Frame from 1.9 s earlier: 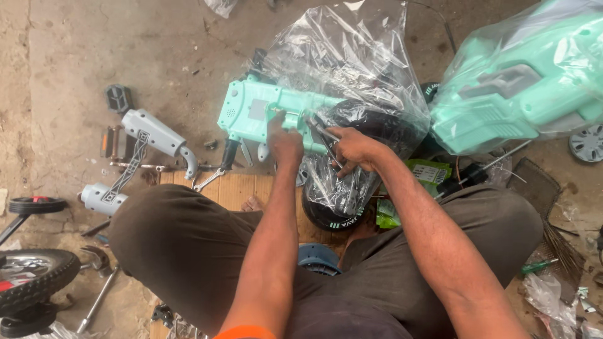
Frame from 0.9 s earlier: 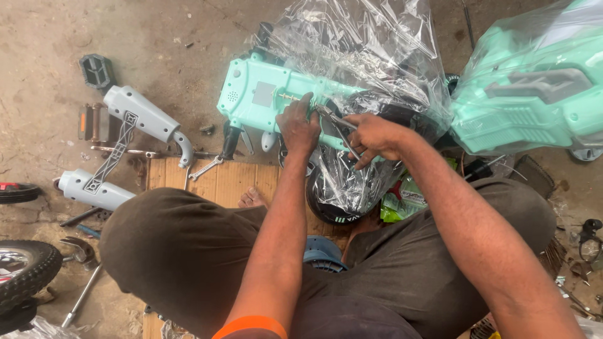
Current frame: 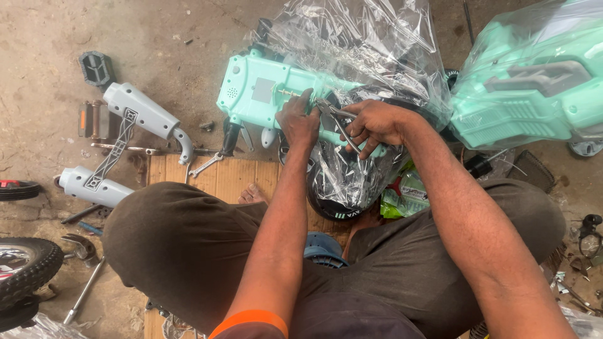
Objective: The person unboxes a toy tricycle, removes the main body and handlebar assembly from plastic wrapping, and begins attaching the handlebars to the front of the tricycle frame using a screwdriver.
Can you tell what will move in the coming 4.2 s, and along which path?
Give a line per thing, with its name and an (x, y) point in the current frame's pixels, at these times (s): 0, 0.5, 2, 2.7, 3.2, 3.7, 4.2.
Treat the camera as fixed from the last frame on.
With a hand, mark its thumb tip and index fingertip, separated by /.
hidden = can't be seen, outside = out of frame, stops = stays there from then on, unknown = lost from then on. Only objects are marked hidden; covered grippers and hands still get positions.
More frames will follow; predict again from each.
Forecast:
metal pliers: (340, 121) (341, 120) (336, 114) (336, 126) (336, 127) (341, 127) (347, 180)
right hand: (351, 131)/(343, 113) (355, 137)/(344, 111) (345, 128)/(346, 120) (346, 135)/(339, 133) (346, 130)/(340, 132) (353, 134)/(346, 127) (355, 179)/(347, 183)

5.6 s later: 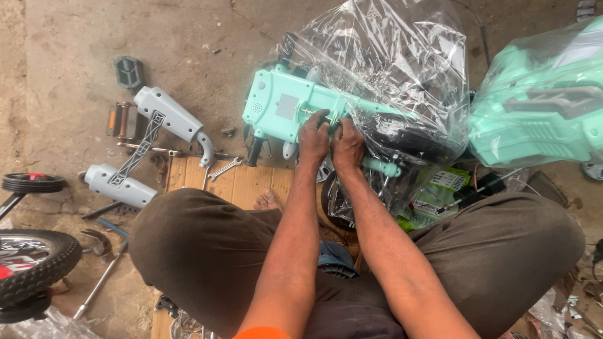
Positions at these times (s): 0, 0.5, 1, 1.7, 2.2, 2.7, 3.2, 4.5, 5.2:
left hand: (326, 118)/(328, 104) (332, 118)/(328, 106) (336, 117)/(329, 109) (301, 117)/(297, 112) (303, 113)/(294, 91) (298, 112)/(294, 93) (292, 105)/(297, 103) (288, 97)/(291, 113) (293, 100)/(292, 111)
right hand: (338, 117)/(338, 111) (337, 115)/(338, 105) (337, 114)/(338, 119) (335, 129)/(331, 128) (338, 118)/(336, 117) (325, 125)/(338, 114) (324, 127)/(335, 118) (336, 128)/(341, 122) (296, 122)/(293, 107)

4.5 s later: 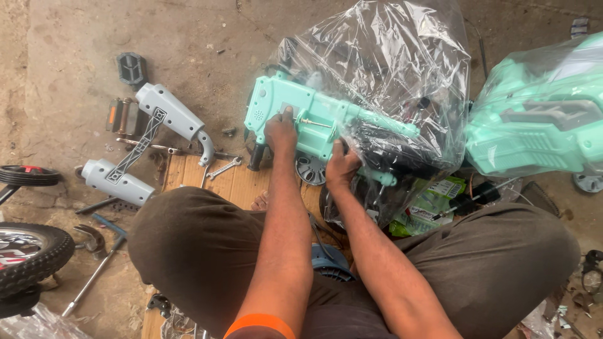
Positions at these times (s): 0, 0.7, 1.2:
right hand: (336, 132)/(341, 126) (296, 125)/(294, 110) (324, 133)/(330, 124)

